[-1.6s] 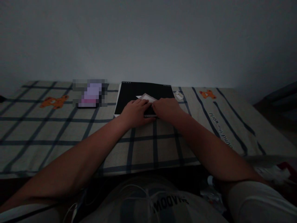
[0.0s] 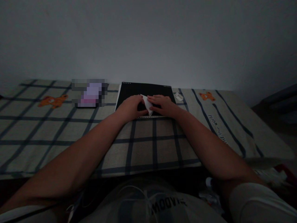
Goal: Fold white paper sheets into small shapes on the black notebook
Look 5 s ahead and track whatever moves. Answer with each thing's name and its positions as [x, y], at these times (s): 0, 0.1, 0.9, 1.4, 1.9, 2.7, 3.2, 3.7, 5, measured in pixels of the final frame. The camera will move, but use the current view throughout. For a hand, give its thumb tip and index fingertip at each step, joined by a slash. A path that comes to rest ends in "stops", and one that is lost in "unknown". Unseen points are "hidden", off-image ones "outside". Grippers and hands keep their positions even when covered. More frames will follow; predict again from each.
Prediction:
left hand: [148, 111]/[146, 106] [148, 111]/[145, 104] [147, 111]/[144, 97] [147, 110]/[145, 98] [146, 110]/[148, 101] [144, 105]/[146, 100] [146, 111]/[147, 101] [148, 115]/[148, 101] [147, 110]/[147, 100]
right hand: [151, 108]/[145, 99] [151, 108]/[145, 99] [151, 109]/[145, 102] [151, 108]/[146, 103] [151, 109]/[145, 103] [150, 109]/[145, 108] [150, 109]/[146, 107] stops

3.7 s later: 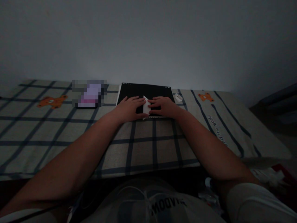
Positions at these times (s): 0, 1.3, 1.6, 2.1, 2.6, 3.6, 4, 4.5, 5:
left hand: [148, 116]/[147, 101] [146, 111]/[147, 101] [147, 110]/[147, 107] [147, 109]/[144, 109] [146, 109]/[147, 100] [147, 118]/[145, 97] [145, 121]/[144, 97] [144, 111]/[144, 99] [144, 107]/[147, 104]
right hand: [149, 113]/[146, 108] [151, 107]/[146, 106] [150, 107]/[146, 105] [150, 107]/[147, 104] [149, 108]/[146, 106] [149, 112]/[146, 104] [147, 114]/[146, 105] [146, 117]/[144, 107] [148, 112]/[147, 114]

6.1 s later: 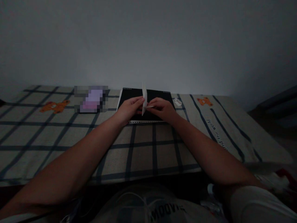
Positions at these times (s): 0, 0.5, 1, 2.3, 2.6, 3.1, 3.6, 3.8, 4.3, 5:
folded white paper pinwheel: [145, 99] [150, 106] [148, 107] [144, 110] [142, 110] [143, 109] [144, 109] [144, 110] [144, 108] [147, 108]
left hand: [146, 98]/[148, 99] [152, 110]/[152, 103] [147, 108]/[141, 105] [140, 109]/[140, 110] [138, 107]/[137, 107] [144, 114]/[146, 105] [143, 114]/[146, 105] [143, 114]/[145, 103] [144, 114]/[142, 107] [144, 114]/[147, 110]
right hand: [147, 110]/[146, 110] [149, 103]/[149, 105] [149, 104]/[156, 108] [150, 113]/[146, 109] [149, 115]/[147, 114] [149, 121]/[144, 116] [148, 119]/[146, 119] [149, 115]/[148, 118] [152, 111]/[151, 112] [157, 110]/[158, 111]

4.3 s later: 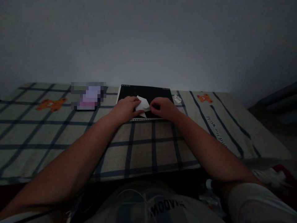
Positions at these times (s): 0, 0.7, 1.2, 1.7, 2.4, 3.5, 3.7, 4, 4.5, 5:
left hand: [143, 111]/[141, 104] [143, 112]/[146, 107] [143, 111]/[145, 108] [142, 111]/[143, 108] [144, 111]/[146, 108] [142, 110]/[143, 108] stops
right hand: [151, 108]/[150, 109] [156, 107]/[157, 108] [150, 110]/[147, 111] [149, 110]/[149, 111] [152, 110]/[146, 107] [154, 106]/[151, 104] [152, 109]/[149, 108] [151, 107]/[149, 108] [151, 106]/[150, 107] [150, 110]/[149, 110]

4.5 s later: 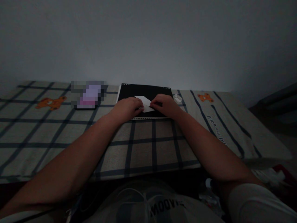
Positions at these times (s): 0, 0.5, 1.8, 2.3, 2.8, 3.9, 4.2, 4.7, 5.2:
folded white paper pinwheel: [145, 105] [145, 106] [146, 106] [148, 106] [147, 106] [146, 105] [147, 104] [153, 95] [189, 93]
left hand: [142, 109]/[142, 108] [144, 110]/[141, 108] [144, 110]/[144, 107] [143, 111]/[144, 108] [144, 110]/[144, 107] [140, 107]/[137, 107] [142, 107]/[140, 99] [138, 100]/[137, 90] [158, 117]/[160, 104]
right hand: [151, 105]/[151, 106] [150, 109]/[149, 109] [152, 109]/[147, 109] [155, 109]/[157, 111] [151, 109]/[150, 109] [156, 105]/[156, 107] [153, 105]/[155, 105] [160, 98]/[161, 96] [190, 97]/[193, 90]

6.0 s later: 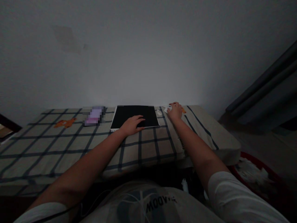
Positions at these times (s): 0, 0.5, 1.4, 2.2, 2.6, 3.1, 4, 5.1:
flat white paper sheet: hidden hidden hidden [130, 125] [129, 128] [123, 138] [124, 137] [130, 126]
left hand: [144, 128]/[145, 120] [137, 128]/[135, 118] [132, 130]/[133, 124] [130, 131]/[132, 125] [130, 129]/[133, 129] [131, 127]/[128, 124] [134, 143]/[138, 141] [115, 109]/[119, 115]
right hand: [169, 109]/[169, 105] [135, 126]/[133, 118] [139, 130]/[136, 125] [138, 120]/[136, 122] [137, 125]/[135, 123] [139, 124]/[137, 125] [139, 124]/[137, 125] [143, 110]/[138, 117]

